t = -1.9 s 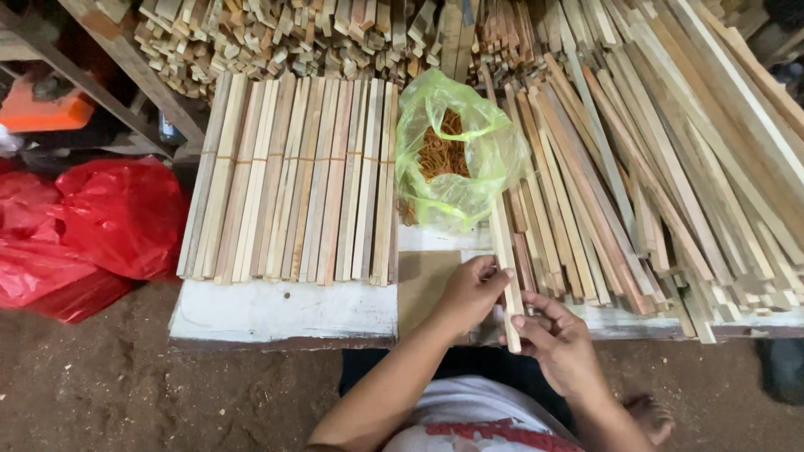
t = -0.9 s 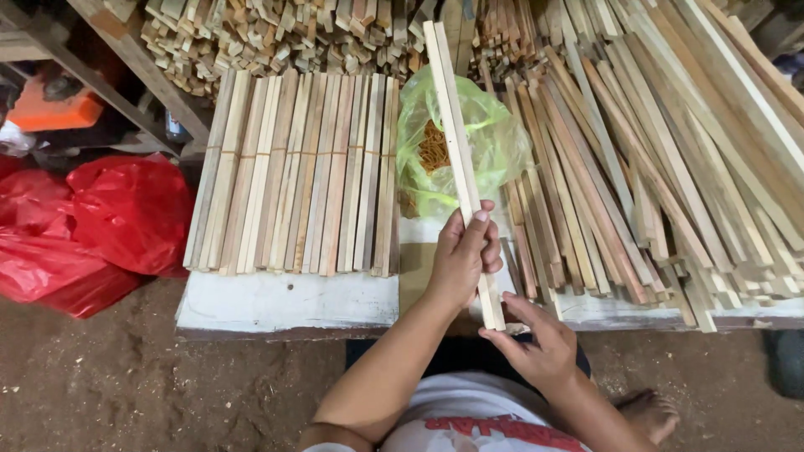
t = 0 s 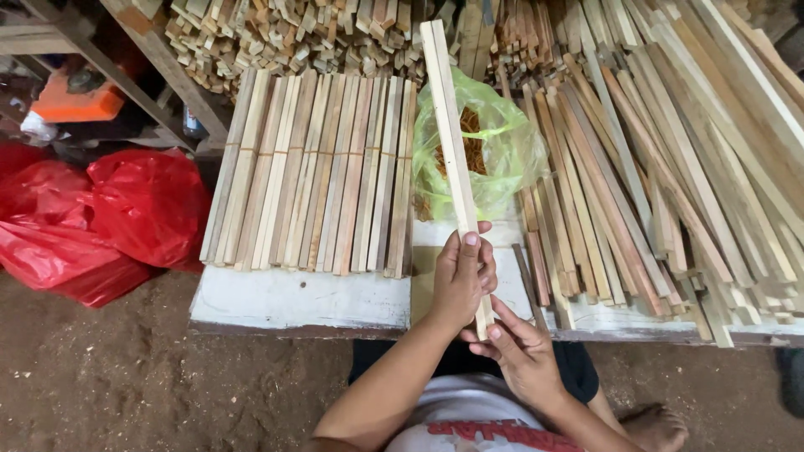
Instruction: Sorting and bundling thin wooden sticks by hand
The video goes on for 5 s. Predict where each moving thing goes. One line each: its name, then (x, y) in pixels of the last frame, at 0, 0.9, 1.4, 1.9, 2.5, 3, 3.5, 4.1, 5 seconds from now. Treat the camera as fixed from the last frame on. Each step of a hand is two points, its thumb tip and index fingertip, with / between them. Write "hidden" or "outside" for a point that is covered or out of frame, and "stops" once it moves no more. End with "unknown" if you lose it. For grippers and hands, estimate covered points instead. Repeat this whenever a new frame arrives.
pale wooden stick bundle: (457, 176) (423, 237) (401, 243) (403, 250) (402, 249) (407, 249) (440, 253) (458, 267) (460, 252)
orange rubber band: hidden hidden hidden hidden hidden (423, 225) (493, 192) (481, 137) (474, 135)
left hand: (473, 234)/(490, 227) (415, 212)/(435, 222) (397, 215)/(415, 221) (401, 222)/(415, 228) (401, 226)/(416, 230) (423, 229)/(424, 226) (446, 234)/(463, 244) (465, 254)/(478, 266) (464, 241)/(478, 250)
right hand: (493, 333)/(495, 298) (459, 183)/(456, 173) (433, 201)/(437, 193) (428, 195)/(430, 187) (415, 215)/(419, 217) (429, 228)/(429, 226) (501, 193)/(488, 157) (488, 142)/(484, 132) (499, 138)/(503, 114)

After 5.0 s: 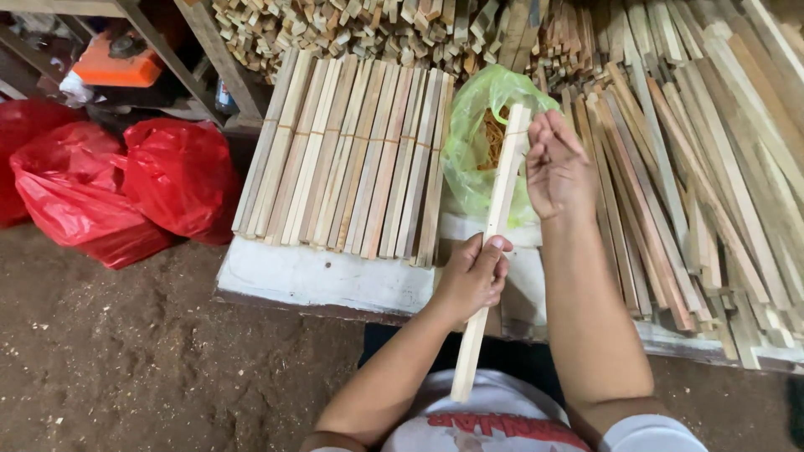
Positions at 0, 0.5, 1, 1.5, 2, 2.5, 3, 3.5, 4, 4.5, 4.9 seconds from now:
pale wooden stick bundle: (492, 249) (494, 250) (502, 259) (498, 260) (480, 245) (506, 224) (503, 226) (493, 224) (480, 221) (373, 150) (298, 151)
orange rubber band: (519, 133) (521, 134) (531, 152) (522, 165) (487, 177) (519, 161) (510, 190) (493, 217) (480, 212) (375, 145) (301, 130)
left hand: (499, 238)/(511, 249) (501, 248)/(510, 258) (508, 256)/(520, 269) (506, 256)/(518, 269) (487, 223)/(501, 258) (497, 265)/(512, 276) (499, 265)/(511, 275) (490, 261)/(503, 272) (479, 256)/(493, 264) (358, 276)/(345, 265) (299, 245)/(277, 234)
right hand: (546, 138)/(551, 115) (521, 110)/(534, 122) (518, 134)/(523, 136) (519, 149)/(501, 168) (481, 177)/(467, 195) (522, 135)/(504, 149) (512, 161)/(495, 174) (495, 192)/(474, 199) (480, 211)/(478, 215) (372, 165)/(383, 150) (304, 148)/(315, 134)

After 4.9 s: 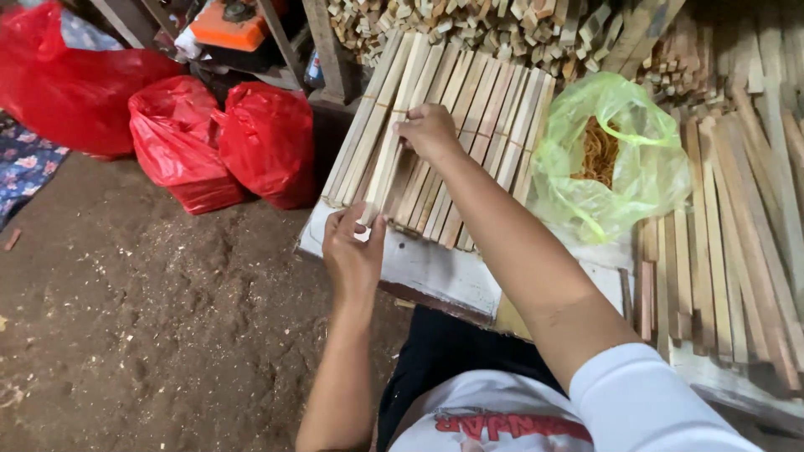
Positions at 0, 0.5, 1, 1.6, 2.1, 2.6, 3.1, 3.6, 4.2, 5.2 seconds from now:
pinkish wooden stick bundle: hidden hidden hidden hidden hidden hidden hidden hidden (661, 268) (637, 271)
thin dark metal blade: (626, 298) (626, 298) (626, 298) (626, 298) (626, 298) (626, 298) (649, 342) (645, 354) (674, 410) hidden
left hand: (385, 222)/(367, 208) (323, 223)/(297, 210) (330, 206)/(309, 196) (335, 223)/(308, 200) (616, 287)/(625, 263) (642, 302)/(661, 282) (660, 294)/(658, 276) (680, 255)/(656, 274) (661, 332)/(649, 312) (636, 315)/(619, 290)
right hand: (399, 129)/(410, 118) (393, 125)/(403, 99) (388, 127)/(401, 103) (441, 201)/(443, 179) (664, 343)/(672, 341) (659, 352)/(675, 328) (641, 371)/(654, 350) (664, 408)/(666, 393) (681, 354)/(674, 331) (624, 410)/(638, 436)

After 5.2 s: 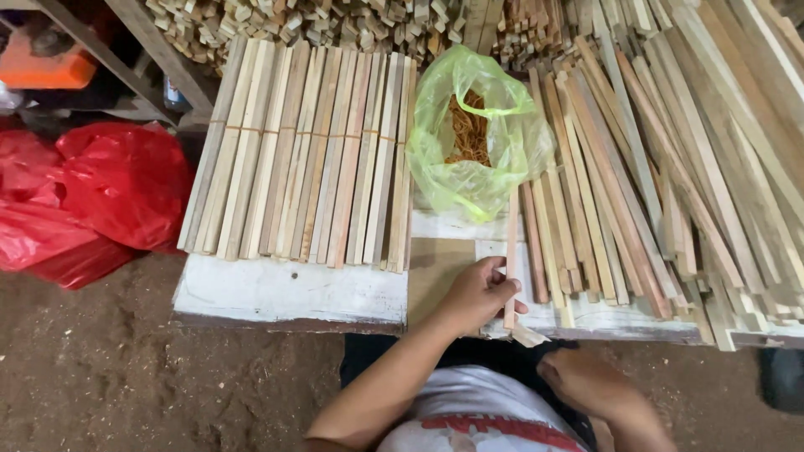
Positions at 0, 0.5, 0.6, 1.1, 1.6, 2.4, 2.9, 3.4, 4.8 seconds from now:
pinkish wooden stick bundle: (513, 239) (518, 241) (520, 241) (531, 251) (494, 200) (461, 168) (438, 200) (440, 202) (430, 202)
left hand: (517, 283)/(505, 258) (524, 284)/(523, 274) (525, 282)/(524, 273) (533, 332)/(529, 307) (501, 226)/(514, 229) (471, 212)/(486, 210) (446, 199)/(458, 207) (450, 201)/(462, 207) (456, 224)/(453, 224)
right hand: (538, 367)/(554, 386) (555, 304)/(565, 330) (545, 314)/(549, 336) (525, 270)/(525, 260) (523, 275)/(538, 219) (470, 307)/(461, 304) (479, 167)/(479, 160) (490, 141)/(486, 141) (509, 190)/(503, 151)

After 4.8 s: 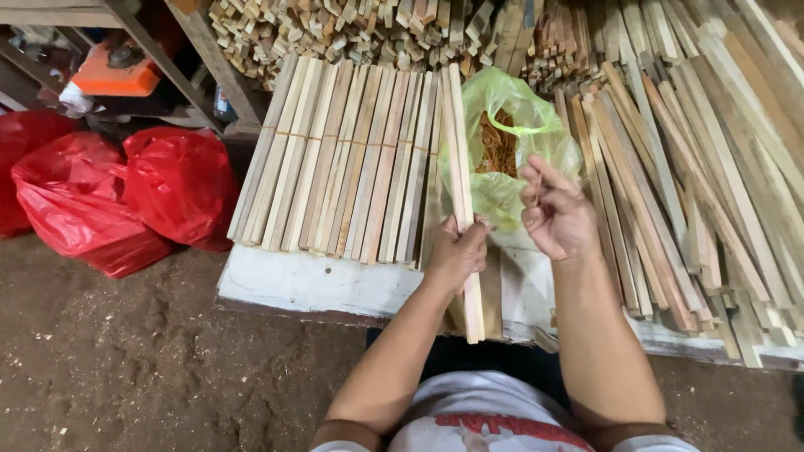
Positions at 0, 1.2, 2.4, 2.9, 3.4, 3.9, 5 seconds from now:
pinkish wooden stick bundle: (464, 205) (476, 233) (487, 228) (484, 229) (478, 225) (466, 225) (479, 196)
orange rubber band: (533, 195) (502, 120) (497, 124) (487, 157) (479, 187) (465, 213) (481, 182)
left hand: (488, 226)/(484, 226) (477, 234)/(493, 241) (491, 244)/(503, 254) (489, 238)/(502, 246) (485, 234)/(498, 244) (473, 229)/(487, 236) (468, 262)/(488, 268)
right hand: (540, 196)/(535, 160) (513, 123)/(518, 135) (490, 101)/(479, 105) (481, 125)/(466, 140) (477, 154)/(463, 159) (463, 194)/(450, 192) (484, 164)/(475, 167)

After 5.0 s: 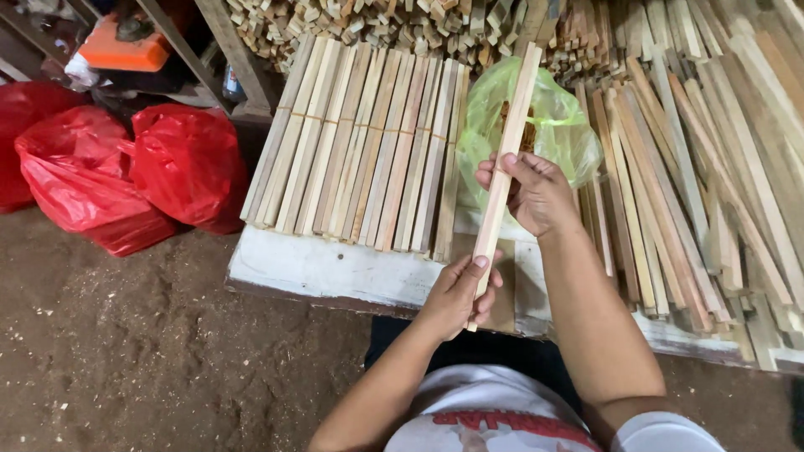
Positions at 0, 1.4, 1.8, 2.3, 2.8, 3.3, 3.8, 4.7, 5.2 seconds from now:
pinkish wooden stick bundle: (501, 186) (338, 136) (318, 139) (318, 139) (318, 134) (322, 136) (333, 138) stops
orange rubber band: (504, 172) (343, 121) (323, 121) (324, 119) (324, 119) (327, 118) (336, 118) stops
orange rubber band: (572, 314) (572, 314) (572, 314) (572, 314) (572, 314) (572, 314) (572, 314) (578, 273) (568, 235)
left hand: (486, 252)/(504, 260) (320, 251)/(302, 238) (312, 241)/(288, 228) (313, 238)/(299, 227) (286, 212)/(239, 210) (278, 217)/(239, 213) (364, 257)/(311, 226) (567, 279)/(570, 270) (551, 227)/(547, 219)
right hand: (506, 154)/(496, 157) (339, 114)/(355, 109) (329, 125)/(339, 115) (327, 122)/(335, 110) (335, 126)/(336, 113) (326, 176)/(322, 145) (512, 206)/(508, 193) (591, 275)/(586, 271) (579, 241)/(585, 233)

